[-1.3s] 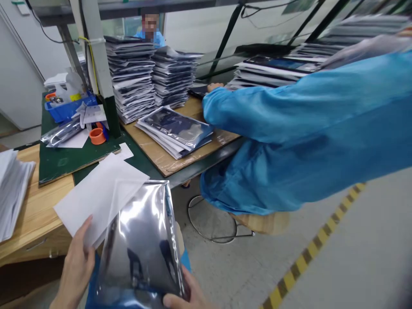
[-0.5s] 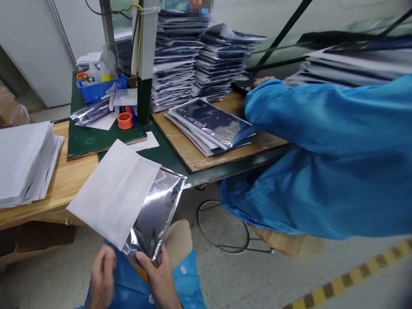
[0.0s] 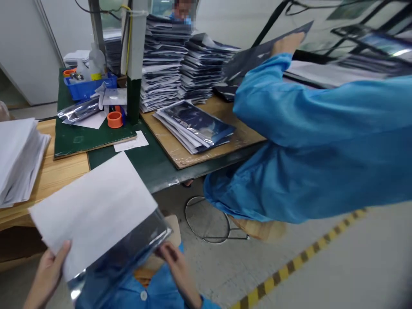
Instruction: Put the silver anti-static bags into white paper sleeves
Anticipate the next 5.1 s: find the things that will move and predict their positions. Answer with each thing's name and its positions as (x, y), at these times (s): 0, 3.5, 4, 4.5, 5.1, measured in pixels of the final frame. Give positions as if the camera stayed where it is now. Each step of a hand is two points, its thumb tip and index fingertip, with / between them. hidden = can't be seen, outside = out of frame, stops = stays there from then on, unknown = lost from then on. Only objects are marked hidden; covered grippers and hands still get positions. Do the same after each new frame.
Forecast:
white paper sleeve: (93, 213) (4, 139) stops
stack of silver bags and sleeves: (195, 125) hidden hidden (152, 180) (136, 188)
silver anti-static bag: hidden (188, 114) (175, 138) (157, 170) (138, 181)

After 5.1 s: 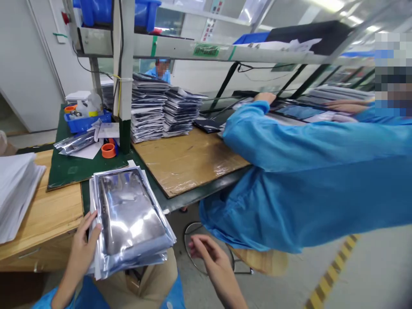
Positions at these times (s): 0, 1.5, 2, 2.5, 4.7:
silver anti-static bag: (131, 213) hidden hidden (155, 247) hidden
white paper sleeve: hidden hidden (120, 186) (123, 195) outside

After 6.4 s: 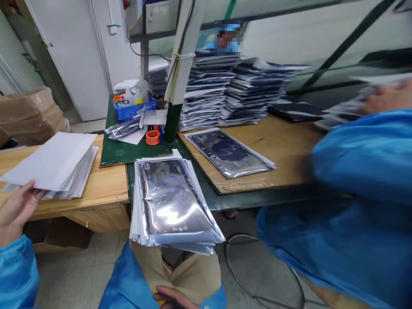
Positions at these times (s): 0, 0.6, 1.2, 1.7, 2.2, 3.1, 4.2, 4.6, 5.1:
white paper sleeve: (51, 160) (49, 161) (77, 151) stops
silver anti-static bag: (173, 198) (173, 198) (172, 195) (176, 193) (174, 194) (172, 190) (253, 255) (245, 257) (234, 261)
white paper sleeve: hidden hidden hidden hidden hidden hidden (156, 188) (165, 180) (175, 174)
left hand: (35, 181)/(40, 170) (36, 181)/(25, 180) (143, 199)/(140, 202) (143, 202)/(141, 204) (146, 200)/(142, 202) (157, 195)/(149, 183) (141, 167)/(138, 155) (179, 211)/(176, 214) (160, 199)/(166, 194)

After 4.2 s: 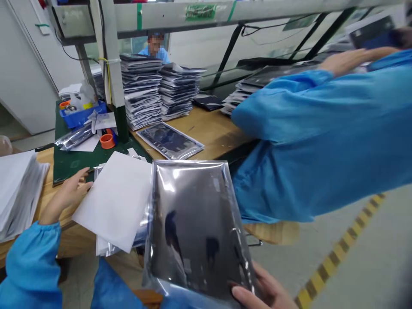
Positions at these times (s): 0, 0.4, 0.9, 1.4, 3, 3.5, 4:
silver anti-static bag: (196, 233) (190, 238) (182, 245) (173, 251) outside outside outside
white paper sleeve: (116, 199) (118, 190) (124, 182) (121, 192) (89, 269) (98, 277) outside
left hand: (95, 182)/(91, 170) (135, 217)/(135, 220) (113, 213)/(119, 205) (101, 240)/(114, 219) outside/(70, 297) (77, 308)/(79, 302) outside

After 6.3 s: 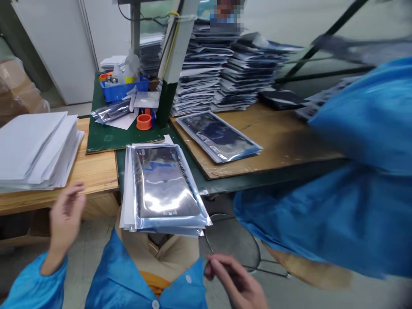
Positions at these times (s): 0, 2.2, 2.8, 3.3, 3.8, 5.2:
silver anti-static bag: (165, 183) hidden (176, 213) (167, 219) (160, 233) outside
white paper sleeve: hidden (164, 154) (148, 166) (138, 177) (130, 197) (129, 260)
left hand: (81, 197)/(78, 192) (146, 175)/(143, 175) (126, 203)/(120, 204) (125, 228)/(122, 234) (92, 221)/(99, 218) (102, 267)/(105, 265)

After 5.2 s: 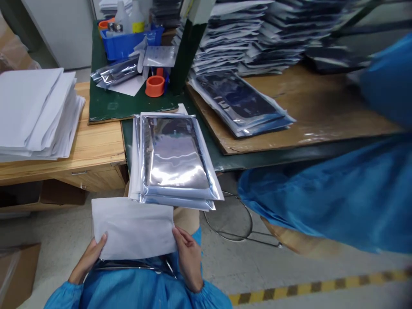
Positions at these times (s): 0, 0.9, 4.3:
white paper sleeve: (134, 227) (136, 239) (7, 103)
left hand: (108, 233)/(111, 230) (108, 249)/(111, 247) (127, 169)/(126, 168)
right hand: (173, 229)/(172, 226) (171, 238)/(170, 243) unknown

